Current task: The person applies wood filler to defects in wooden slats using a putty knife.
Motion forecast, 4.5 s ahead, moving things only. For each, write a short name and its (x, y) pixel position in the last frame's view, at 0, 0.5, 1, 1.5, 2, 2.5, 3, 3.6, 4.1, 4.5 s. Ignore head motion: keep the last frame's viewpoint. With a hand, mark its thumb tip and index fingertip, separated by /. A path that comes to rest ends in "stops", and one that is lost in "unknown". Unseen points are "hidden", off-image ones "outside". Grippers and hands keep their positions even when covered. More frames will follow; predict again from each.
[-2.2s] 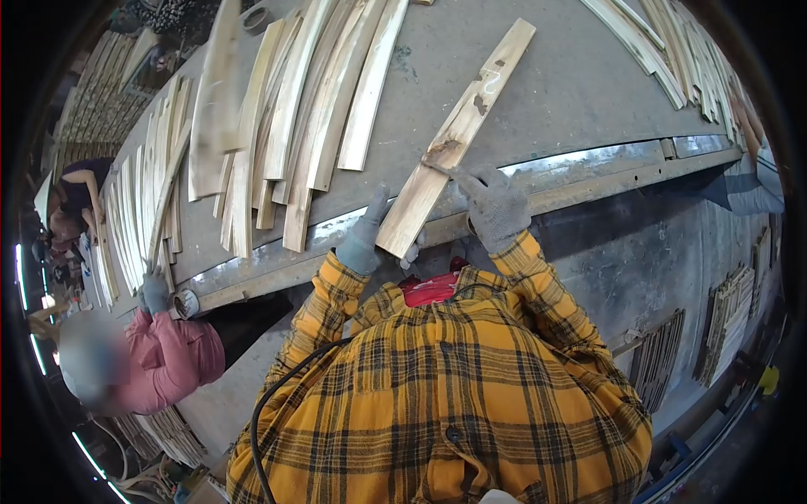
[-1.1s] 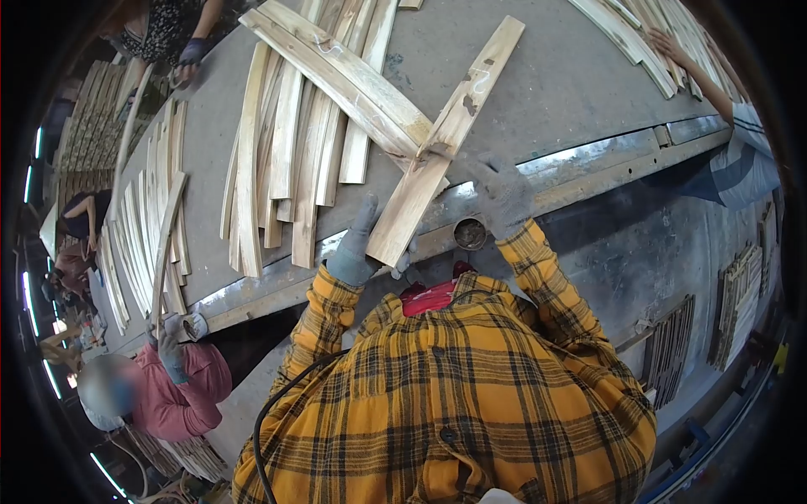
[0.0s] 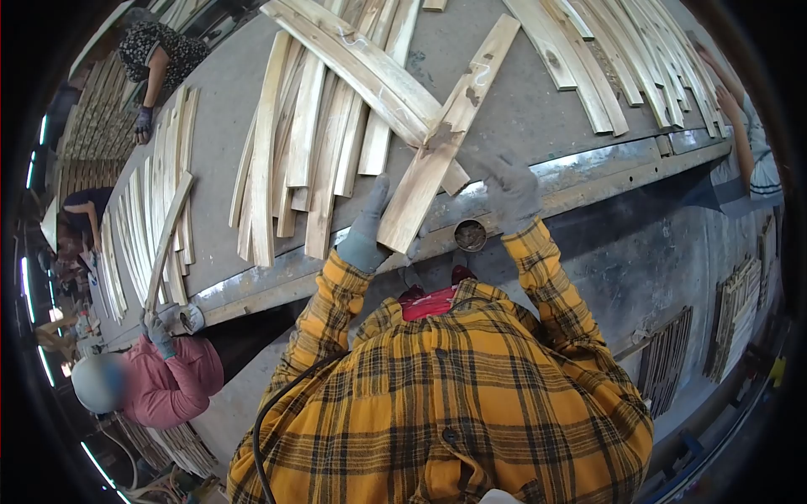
knotty wooden slat with filler patches: (450, 130) (461, 125) (467, 120) (463, 123) (462, 123) (462, 121) (465, 121) (470, 110) (470, 125) (401, 150)
putty knife: (464, 150) (458, 144) (467, 137) (459, 139) (460, 141) (446, 160) (457, 141) (469, 134) (462, 155) (443, 243)
left hand: (377, 173)/(427, 195) (388, 160)/(436, 184) (400, 166)/(440, 192) (387, 164)/(433, 187) (385, 164)/(429, 187) (382, 162)/(429, 184) (384, 163)/(428, 187) (426, 190)/(420, 181) (402, 176)/(425, 193) (364, 226)/(372, 205)
right hand: (482, 173)/(469, 155) (481, 173)/(467, 151) (495, 175)/(484, 142) (485, 165)/(470, 143) (484, 166)/(475, 147) (478, 180)/(460, 154) (480, 166)/(466, 144) (495, 165)/(480, 142) (493, 176)/(479, 154) (464, 238)/(465, 233)

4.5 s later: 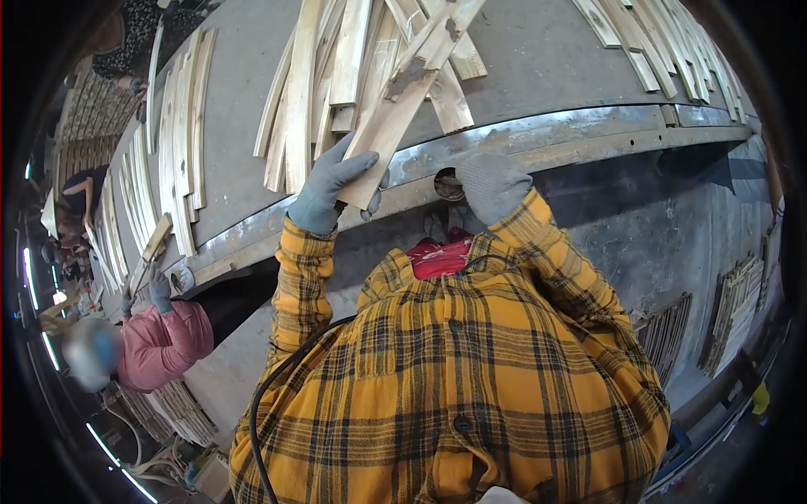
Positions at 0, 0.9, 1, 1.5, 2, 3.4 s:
knotty wooden slat with filler patches: (414, 78) (492, 70) (500, 70) (482, 54) (456, 55) (471, 17)
putty knife: (451, 181) (489, 97) (493, 86) (483, 75) (452, 92) (471, 54)
left hand: (372, 151)/(381, 136) (422, 169)/(438, 151) (429, 167)/(448, 152) (422, 157)/(441, 143) (406, 170)/(424, 151) (398, 170)/(385, 106)
right hand: (474, 177)/(475, 173) (517, 123)/(512, 104) (529, 116)/(521, 96) (525, 116)/(503, 86) (492, 113)/(471, 92) (523, 95)/(501, 69)

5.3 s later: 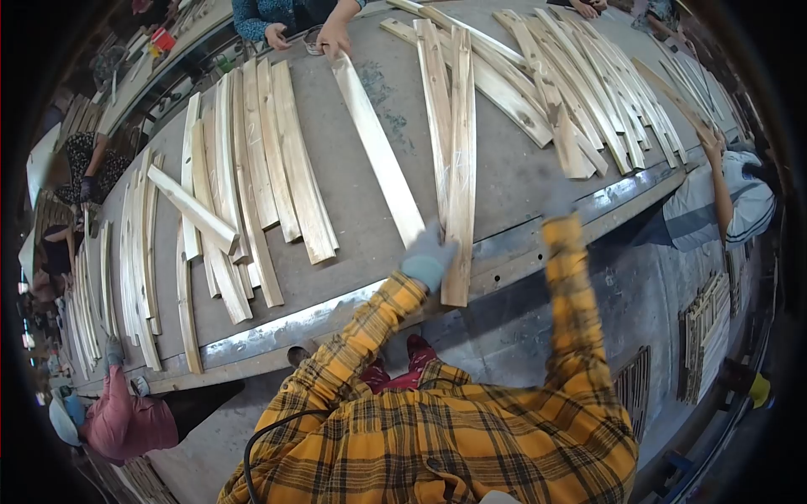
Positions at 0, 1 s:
long pale wooden slat: (462, 157) (503, 158)
left hand: (455, 246)/(431, 219) (473, 230)/(436, 183)
right hand: (520, 179)/(540, 170) (524, 206)/(504, 213)

